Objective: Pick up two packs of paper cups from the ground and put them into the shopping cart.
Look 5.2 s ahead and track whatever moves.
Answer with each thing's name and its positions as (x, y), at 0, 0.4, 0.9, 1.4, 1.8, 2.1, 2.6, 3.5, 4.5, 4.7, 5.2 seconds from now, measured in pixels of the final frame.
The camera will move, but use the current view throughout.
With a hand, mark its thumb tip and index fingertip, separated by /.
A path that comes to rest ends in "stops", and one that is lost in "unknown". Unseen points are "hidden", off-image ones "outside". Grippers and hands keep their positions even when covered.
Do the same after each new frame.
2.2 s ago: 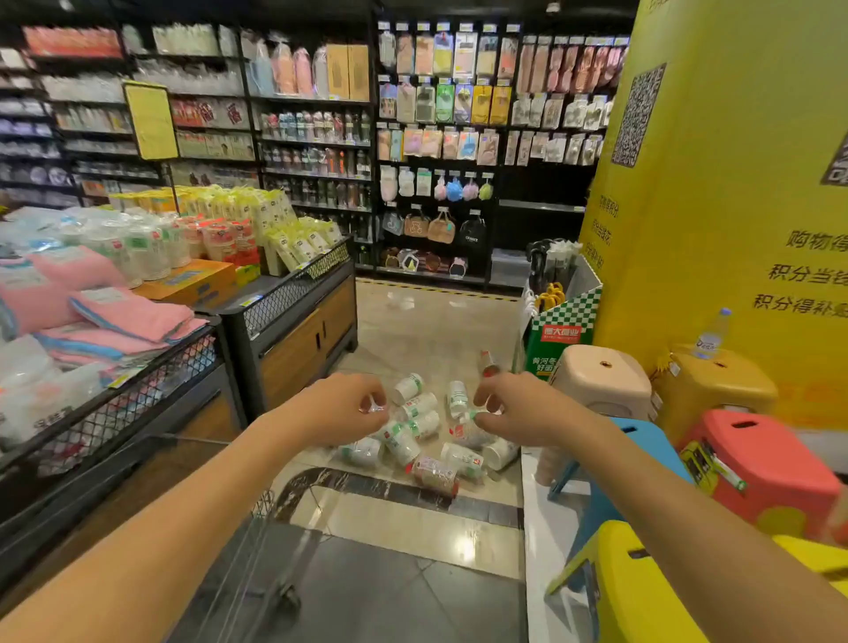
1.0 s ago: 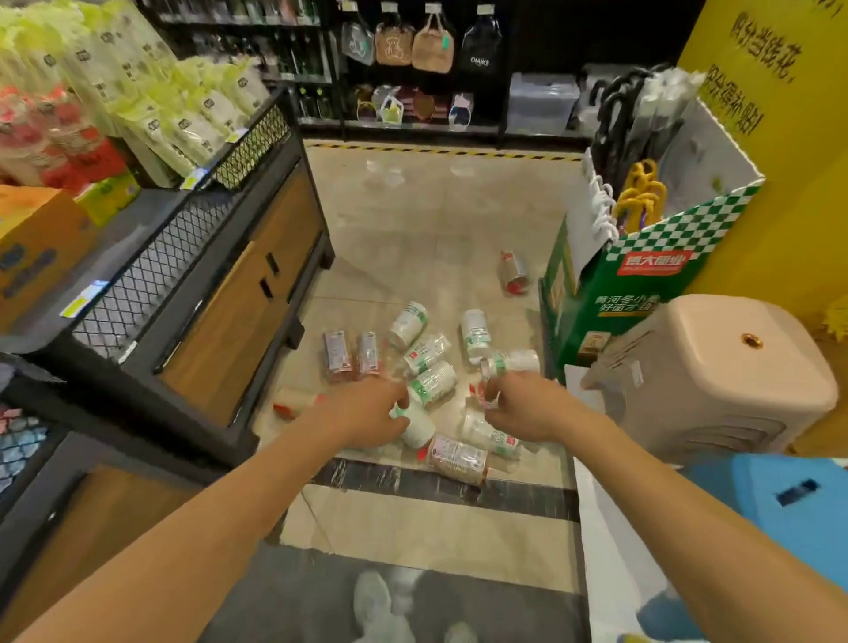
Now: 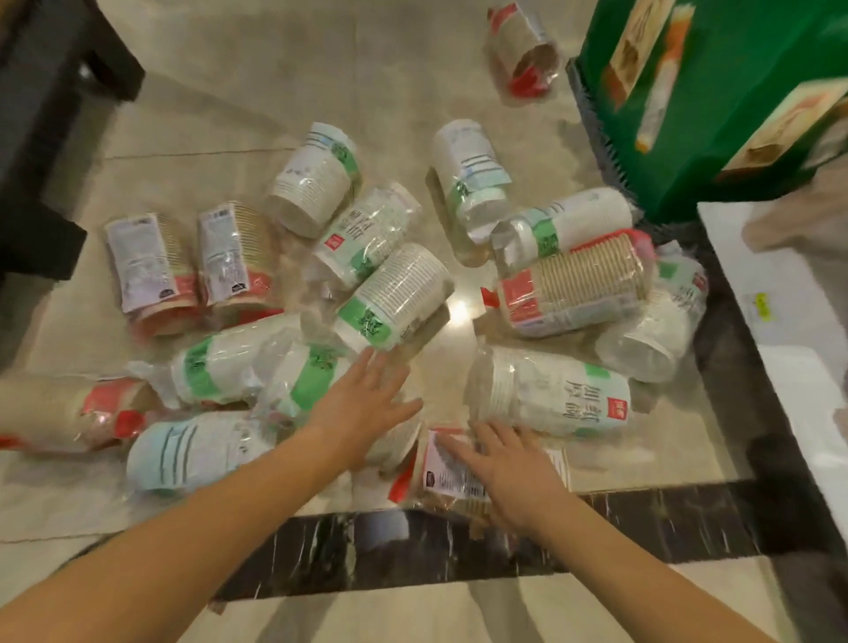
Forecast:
white paper cup pack with green and red label: (338, 402) (313, 400) hidden hidden hidden hidden hidden hidden hidden hidden hidden
left hand: (365, 448)/(423, 392) (366, 452)/(372, 335) unknown
right hand: (468, 513)/(440, 425) (451, 512)/(462, 401) unknown

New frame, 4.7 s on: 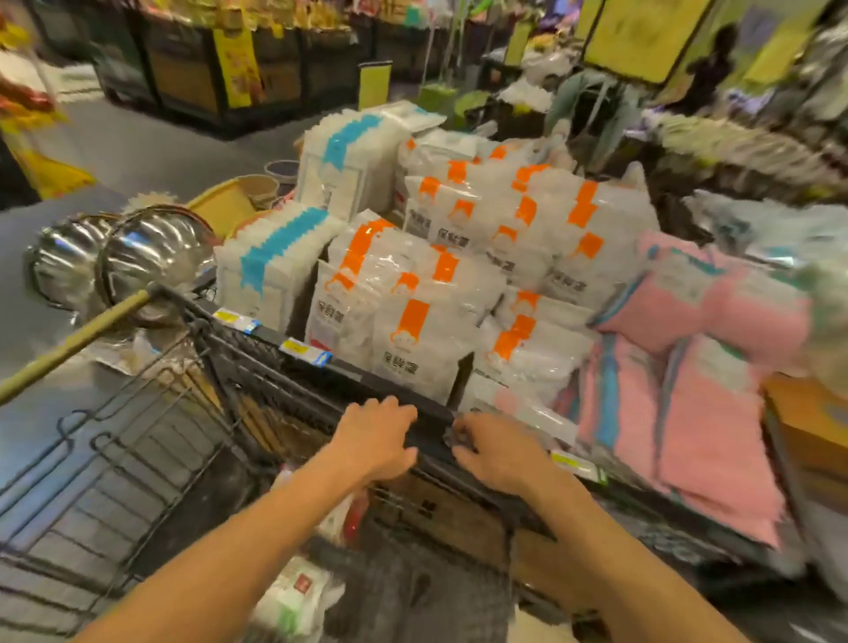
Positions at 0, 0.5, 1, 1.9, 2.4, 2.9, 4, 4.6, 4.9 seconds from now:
left hand: (415, 448)/(408, 416) outside unknown
right hand: (447, 445)/(447, 429) outside unknown

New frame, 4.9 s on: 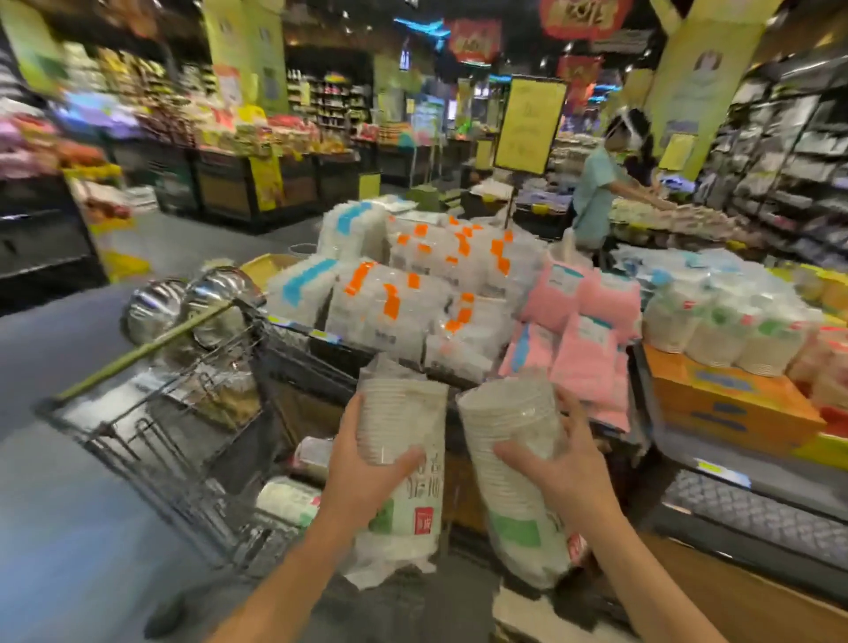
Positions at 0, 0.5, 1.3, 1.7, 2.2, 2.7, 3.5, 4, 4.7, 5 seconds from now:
white paper cup pack with green and red label: (399, 471) (257, 431) (271, 456) (259, 500) (261, 516) stops
white paper cup pack with green and red label: (522, 477) (352, 404) (328, 419) (314, 457) (304, 467) (294, 462) stops
left hand: (419, 450)/(360, 391) (272, 406)/(213, 380) (276, 424)/(219, 445) (265, 470)/(208, 495) (269, 490)/(220, 501) (335, 385)/(328, 381) (782, 583)/(794, 552) outside outside outside
right hand: (493, 447)/(547, 379) (323, 386)/(357, 330) (295, 398)/(309, 368) (276, 435)/(297, 409) (286, 445)/(296, 421) (345, 372)/(352, 365) outside outside outside outside

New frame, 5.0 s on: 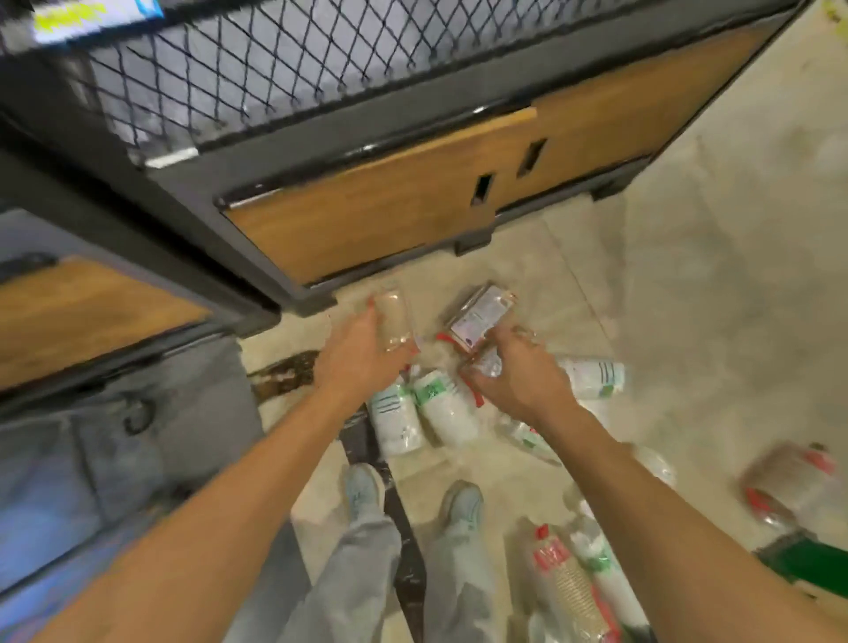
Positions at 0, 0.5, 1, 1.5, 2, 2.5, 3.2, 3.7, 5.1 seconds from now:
white paper cup pack with pale blue and green label: (395, 418) (392, 413) (385, 414) (11, 348) hidden hidden outside outside hidden
white paper cup pack with green band: (445, 406) (441, 407) (445, 403) (205, 226) hidden hidden outside outside hidden
left hand: (421, 340)/(387, 315) (401, 391)/(367, 380) (398, 396)/(356, 381) outside unknown
right hand: (462, 368)/(481, 342) (424, 406)/(443, 376) (421, 396)/(449, 359) (90, 231)/(149, 25) unknown

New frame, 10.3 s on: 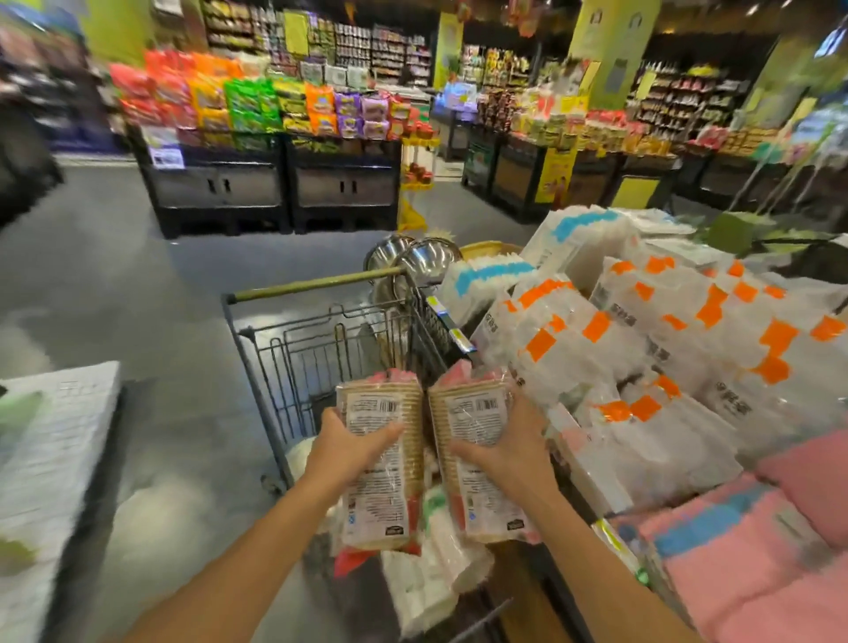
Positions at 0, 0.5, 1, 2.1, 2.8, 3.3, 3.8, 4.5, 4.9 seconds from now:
brown paper cup pack with red and white label: (379, 464) (369, 490) (371, 530) (377, 482) hidden hidden hidden hidden hidden
brown paper cup pack with red and white label: (480, 455) (430, 456) (423, 505) (443, 486) hidden hidden hidden hidden hidden
left hand: (402, 420)/(353, 409) (376, 456)/(332, 470) (384, 497)/(327, 516) (464, 395)/(457, 377) outside unknown
right hand: (444, 439)/(497, 387) (400, 451)/(439, 408) (398, 502)/(435, 459) (496, 405)/(505, 396) outside unknown

